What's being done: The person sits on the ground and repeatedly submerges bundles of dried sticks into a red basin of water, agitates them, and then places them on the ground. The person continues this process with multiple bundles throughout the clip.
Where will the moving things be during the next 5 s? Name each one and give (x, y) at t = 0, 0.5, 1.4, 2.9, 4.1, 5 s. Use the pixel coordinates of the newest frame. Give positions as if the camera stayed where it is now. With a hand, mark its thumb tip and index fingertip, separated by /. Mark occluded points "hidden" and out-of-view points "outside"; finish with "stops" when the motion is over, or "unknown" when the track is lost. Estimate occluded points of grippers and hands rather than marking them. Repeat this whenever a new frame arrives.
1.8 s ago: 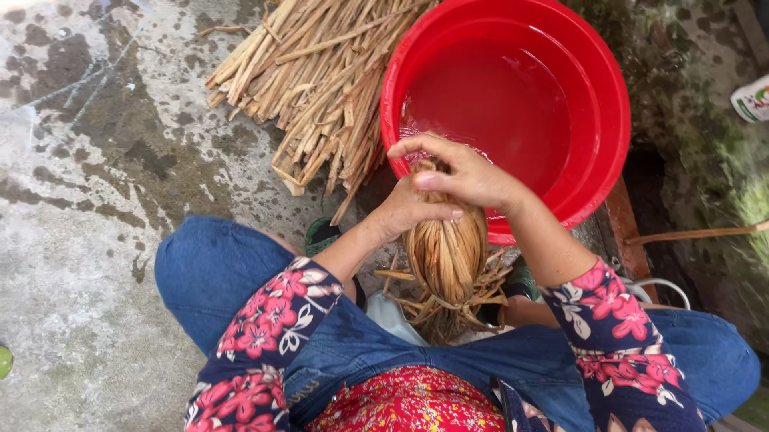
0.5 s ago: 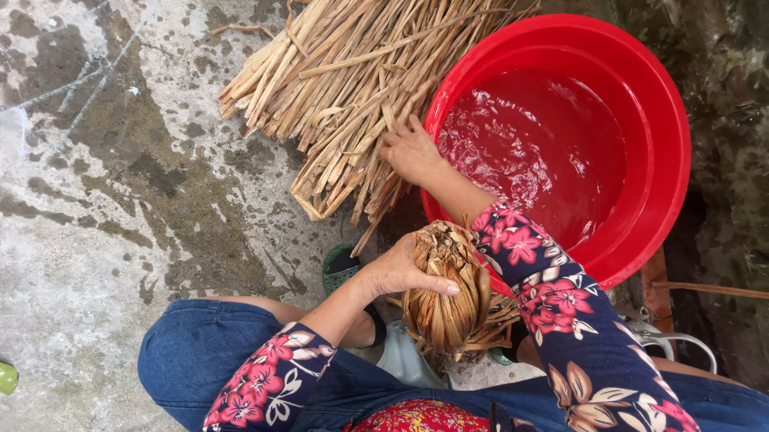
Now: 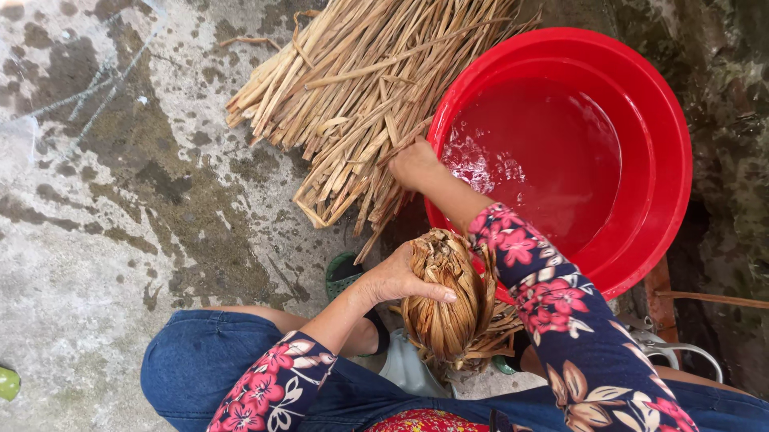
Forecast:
bundle of dried stalks: (447, 300) (440, 297) (440, 294) (451, 290) (442, 269) (515, 297)
single dried stalk strip: hidden hidden hidden (574, 167) (500, 209) (589, 214)
left hand: (451, 299)/(460, 252) (446, 298)/(453, 250) (445, 293)/(451, 250) (453, 282)/(469, 248) (432, 259)/(459, 213) (542, 294)/(574, 234)
right hand: (402, 173)/(403, 173) (378, 147)/(356, 137) (359, 161)/(356, 152) (584, 157)/(568, 170) (494, 200)/(496, 196) (556, 242)/(549, 234)

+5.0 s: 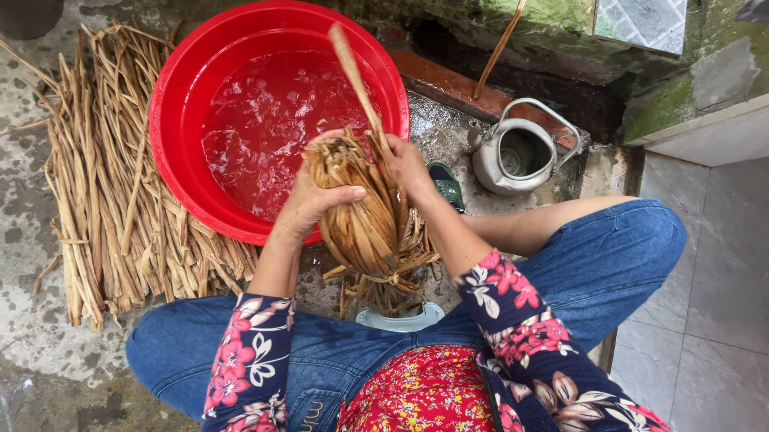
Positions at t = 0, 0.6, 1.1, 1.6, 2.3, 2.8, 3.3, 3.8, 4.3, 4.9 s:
bundle of dried stalks: (358, 214) (376, 210) (375, 206) (371, 202) (402, 229) (400, 222) (386, 228) (381, 223) (381, 232) (375, 240)
single dried stalk strip: (368, 108) (325, 148) (332, 143) (382, 137) (310, 174) (388, 205) (383, 213) (383, 200) (379, 206) (361, 211)
left hand: (361, 193)/(341, 137) (385, 176)/(364, 145) (383, 167)/(353, 134) (374, 157)/(337, 125) (345, 163)/(337, 158) (348, 178)/(332, 181) (321, 181)/(307, 183) (308, 189)/(305, 173) (315, 195)/(328, 194) (337, 238)/(347, 237)
right hand: (374, 146)/(369, 146) (386, 157)/(374, 144) (425, 142)/(420, 134) (465, 167)/(456, 141) (339, 190)/(333, 182) (352, 158)/(357, 161) (358, 128)/(349, 133) (359, 111)/(350, 117) (353, 90)/(345, 103) (331, 100)/(324, 112)

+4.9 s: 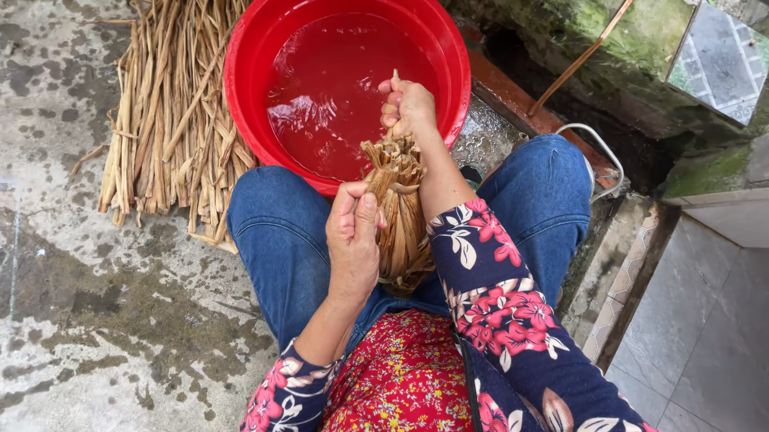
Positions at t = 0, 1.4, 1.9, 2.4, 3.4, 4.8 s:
bundle of dried stalks: (399, 216) (360, 204) (344, 222) (337, 228) (344, 235) (338, 214)
single dried stalk strip: (394, 185) (355, 172) (357, 179) (346, 190) hidden hidden
left hand: (371, 195)/(379, 198) (349, 177)/(348, 155) (355, 157)/(360, 152) (334, 183)/(340, 171) (352, 179)/(339, 175) (339, 169)/(334, 164)
right hand: (395, 77)/(385, 86) (364, 178)/(360, 156) (377, 176)/(370, 171) (378, 176)/(371, 168) (352, 164)/(351, 158) (345, 160)/(343, 153)

